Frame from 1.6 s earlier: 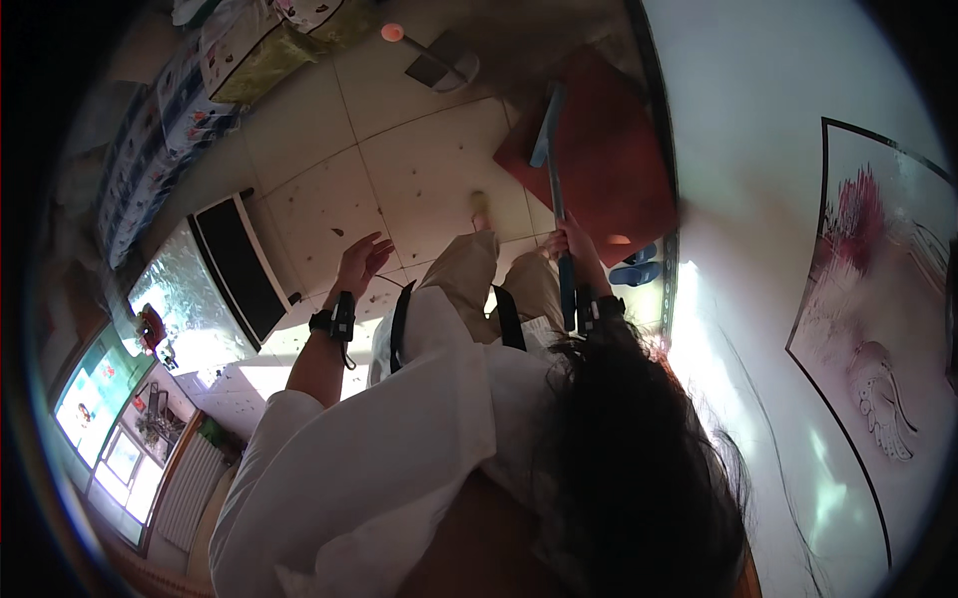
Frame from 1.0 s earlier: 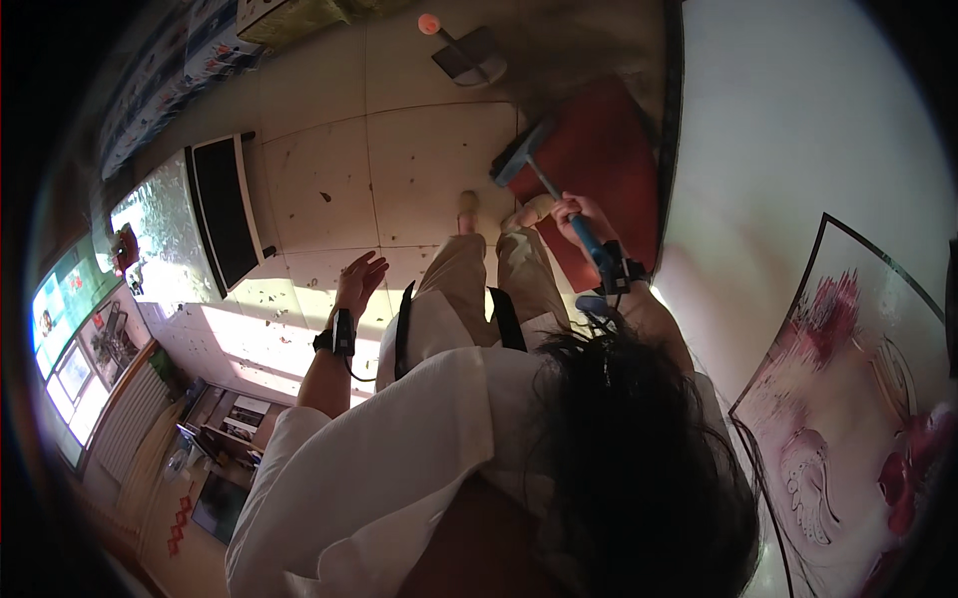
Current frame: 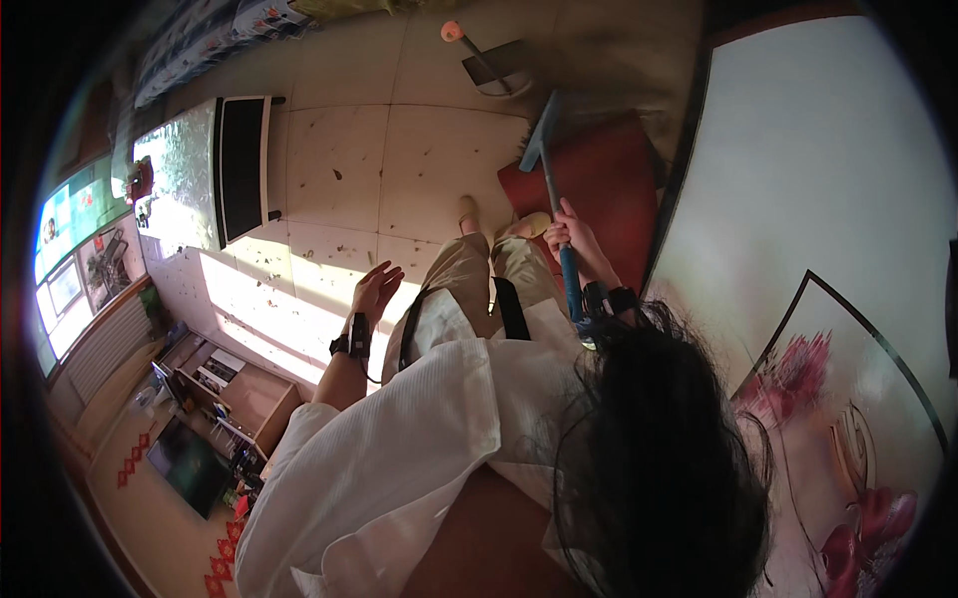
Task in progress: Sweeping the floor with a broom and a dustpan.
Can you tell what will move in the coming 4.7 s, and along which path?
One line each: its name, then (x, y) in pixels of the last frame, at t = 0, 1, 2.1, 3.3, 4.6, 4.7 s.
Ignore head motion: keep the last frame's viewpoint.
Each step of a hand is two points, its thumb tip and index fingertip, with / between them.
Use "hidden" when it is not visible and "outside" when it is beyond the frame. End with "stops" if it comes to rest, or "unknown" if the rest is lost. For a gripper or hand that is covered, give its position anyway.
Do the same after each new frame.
blue broom: (551, 188) (594, 257) (586, 149) (570, 112) (559, 225) (550, 233)
left hand: (383, 273)/(389, 262) (371, 177)/(381, 174) (380, 87)/(392, 89) (389, 70)/(400, 74) (399, 80)/(409, 84) (394, 87)/(405, 91)
right hand: (566, 208)/(570, 213) (580, 283)/(583, 291) (570, 157)/(572, 157) (579, 130)/(578, 129) (529, 231)/(532, 235) (530, 229)/(534, 233)

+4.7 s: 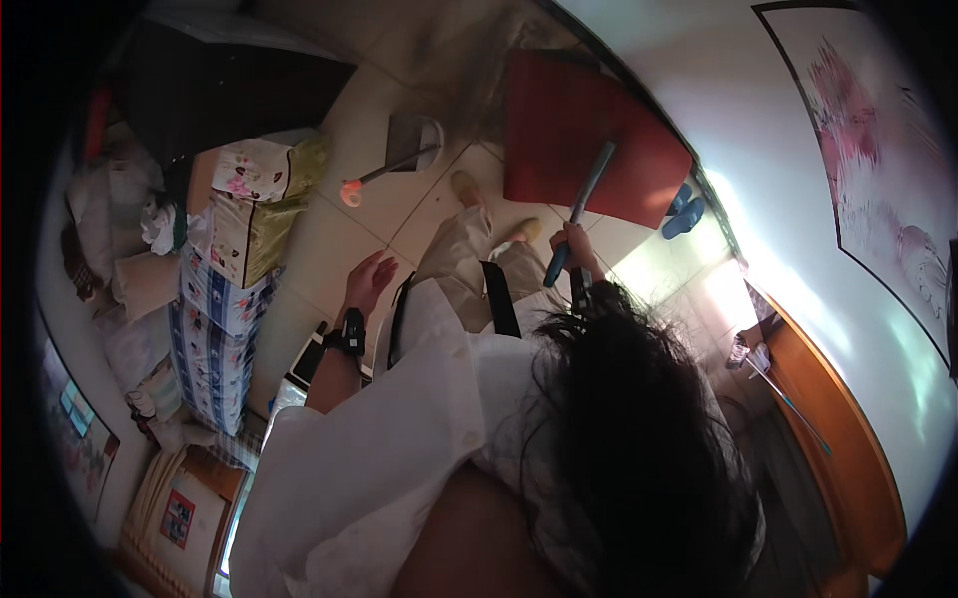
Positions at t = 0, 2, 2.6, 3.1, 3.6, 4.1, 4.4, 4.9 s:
blue broom: (579, 206) (551, 211) (535, 208) (552, 189) (566, 184) (543, 135) (515, 115) (588, 168)
left hand: (375, 261)/(383, 253) (160, 500)/(126, 467) (310, 257)/(318, 250) (326, 269)/(335, 264) (333, 272)/(341, 267) (330, 281)/(338, 275) (329, 294)/(335, 287) (336, 273)/(343, 265)
right hand: (565, 221)/(571, 220) (567, 253)/(569, 250) (547, 237)/(549, 249) (556, 239)/(559, 238) (566, 230)/(570, 223) (532, 146)/(534, 149) (514, 150)/(519, 147) (561, 194)/(566, 211)

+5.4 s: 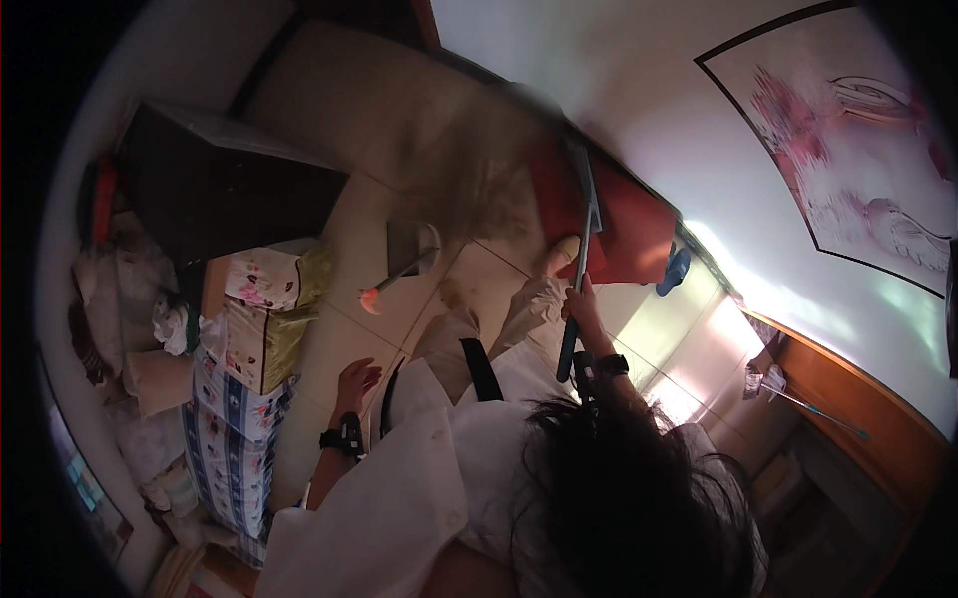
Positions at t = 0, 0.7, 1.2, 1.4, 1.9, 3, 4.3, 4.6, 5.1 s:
blue broom: (582, 251) (523, 242) (497, 255) (502, 242) (530, 235) (599, 232) (620, 217) (619, 219) (637, 244)
left hand: (365, 366)/(372, 360) (368, 366)/(376, 359) (362, 344)/(370, 338) (351, 360)/(357, 354) (368, 372)/(375, 366) (392, 295)/(400, 288) (402, 319)/(409, 313) (404, 314)/(412, 307) (402, 329)/(410, 323)
right hand: (568, 288)/(572, 281) (513, 272)/(523, 250) (509, 302)/(510, 295) (512, 264)/(516, 266) (536, 274)/(550, 254) (629, 287)/(627, 278) (625, 232)/(627, 236) (621, 237)/(625, 241) (648, 264)/(652, 269)

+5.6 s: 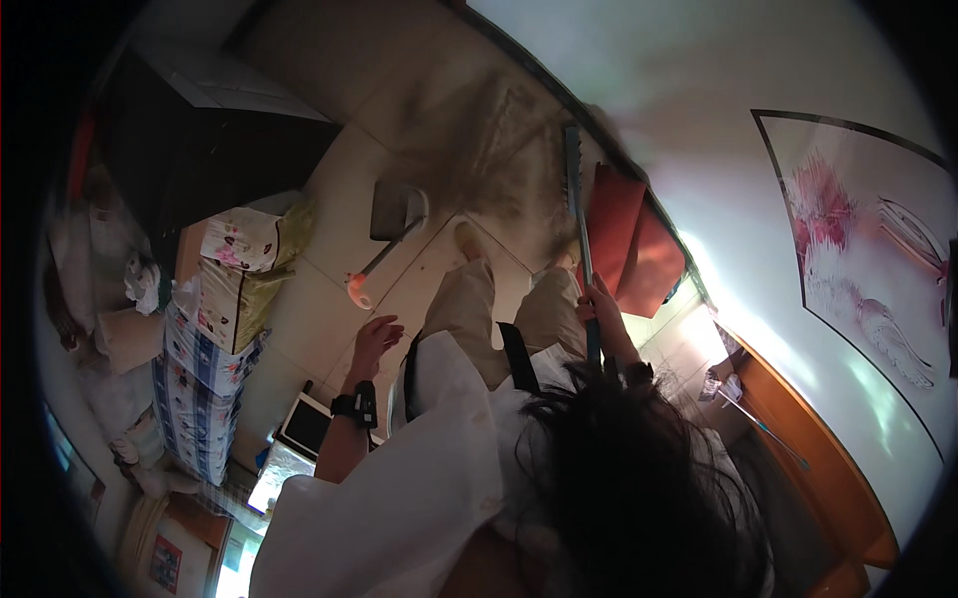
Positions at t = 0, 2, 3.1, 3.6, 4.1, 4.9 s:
blue broom: (582, 236) (547, 273) (583, 188) (556, 170) (555, 189) (531, 222)
left hand: (387, 325)/(396, 319) (387, 324)/(395, 320) (396, 339)/(404, 333) (415, 349)/(422, 342) (383, 338)/(375, 336) (365, 267)/(357, 257)
right hand: (586, 287)/(591, 270) (533, 266)/(534, 276) (589, 205)/(591, 211) (566, 198)/(568, 195) (544, 216)/(549, 210) (537, 269)/(539, 265)

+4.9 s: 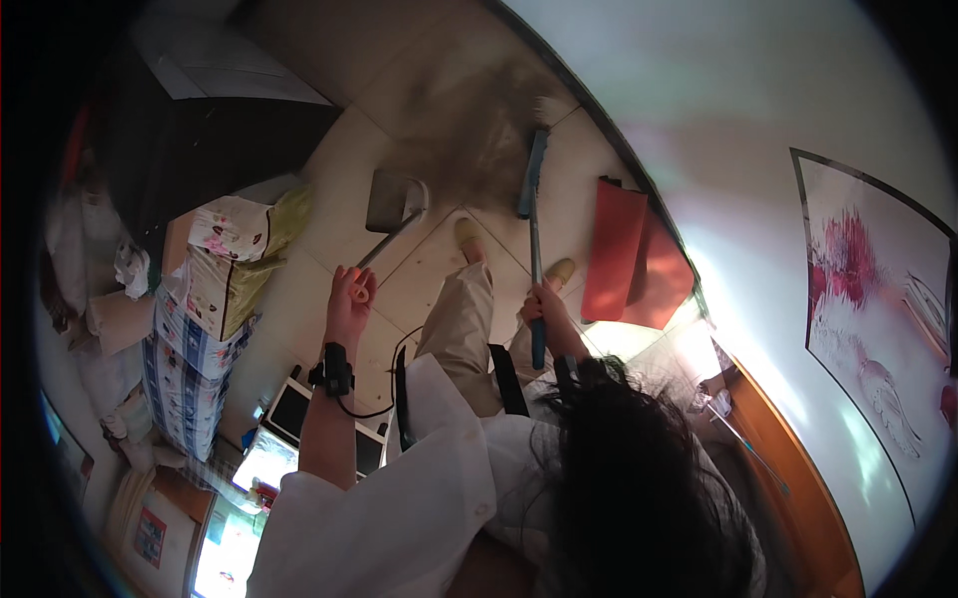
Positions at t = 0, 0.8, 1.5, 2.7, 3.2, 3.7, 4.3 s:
blue broom: (534, 236) (531, 242) (567, 265) (576, 171) (565, 140) (521, 104) (464, 97)
long-handled dustpan with orange grip: (397, 206) (395, 209) (405, 208) (404, 193) (390, 210) (395, 247) (397, 261)
left hand: (354, 273)/(346, 259) (347, 273)/(348, 269) (346, 271)/(347, 268) (351, 267)/(362, 271) (382, 329)/(373, 324) (404, 352)/(394, 350) (425, 367)/(413, 365)
right hand: (536, 287)/(538, 282) (539, 310)/(540, 296) (575, 257)/(575, 263) (569, 202)/(569, 197) (574, 181)/(573, 165) (540, 135)/(542, 129) (505, 131)/(498, 109)

